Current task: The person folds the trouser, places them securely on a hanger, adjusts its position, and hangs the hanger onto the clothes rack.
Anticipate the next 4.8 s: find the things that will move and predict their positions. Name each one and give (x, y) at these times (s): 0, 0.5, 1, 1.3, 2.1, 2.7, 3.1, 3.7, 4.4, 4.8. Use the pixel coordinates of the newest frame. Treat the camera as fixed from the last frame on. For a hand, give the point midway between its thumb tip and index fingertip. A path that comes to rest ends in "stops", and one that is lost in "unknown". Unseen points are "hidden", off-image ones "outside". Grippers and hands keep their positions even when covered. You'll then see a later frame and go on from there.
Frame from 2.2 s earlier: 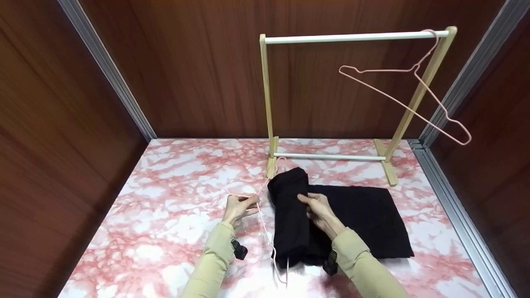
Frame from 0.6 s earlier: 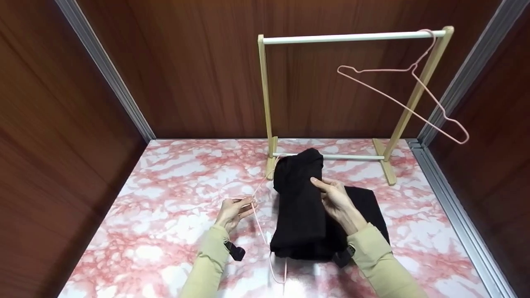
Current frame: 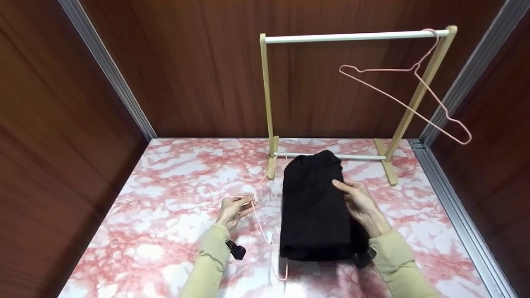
black trousers: (319, 209) (324, 216) (322, 219) (322, 219) (322, 213) (336, 204) (334, 213) (330, 219) stops
right hand: (336, 179) (346, 198) (346, 203) (339, 195) (336, 183) (354, 170) (362, 186) (359, 201) (366, 224) (364, 214)

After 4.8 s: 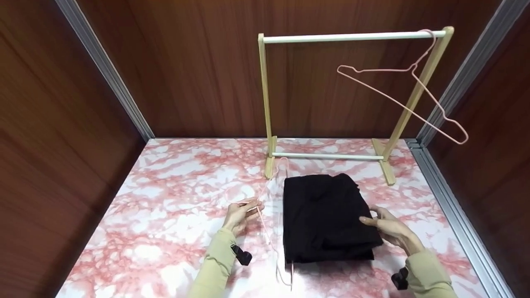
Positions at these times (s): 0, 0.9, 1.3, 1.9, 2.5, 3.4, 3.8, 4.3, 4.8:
pink wire hanger: (266, 209) (266, 208) (269, 203) (270, 202) (270, 202) (269, 202) (269, 202) (272, 197) (278, 185)
left hand: (262, 197) (261, 197) (263, 192) (264, 191) (264, 192) (264, 191) (265, 191) (268, 184) (275, 171)
right hand: (362, 214) (336, 219) (338, 211) (321, 207) (315, 221) (303, 194) unknown

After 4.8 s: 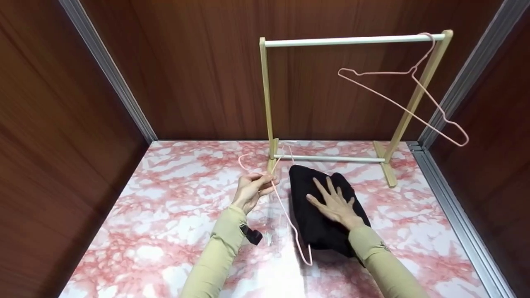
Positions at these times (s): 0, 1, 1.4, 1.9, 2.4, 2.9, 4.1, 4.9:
black trousers: (326, 214) (329, 207) (326, 207) (315, 198) (311, 189) (319, 175) (327, 148) (326, 147)
pink wire hanger: (279, 187) (300, 171) (302, 170) (309, 157) (312, 145) (319, 128) (322, 97) (320, 96)
left hand: (276, 173) (300, 148) (303, 143) (304, 132) (306, 120) (315, 106) (322, 81) (319, 81)
right hand: (315, 183) (311, 174) (303, 174) (314, 165) (326, 152) (340, 137) (344, 100) (336, 96)

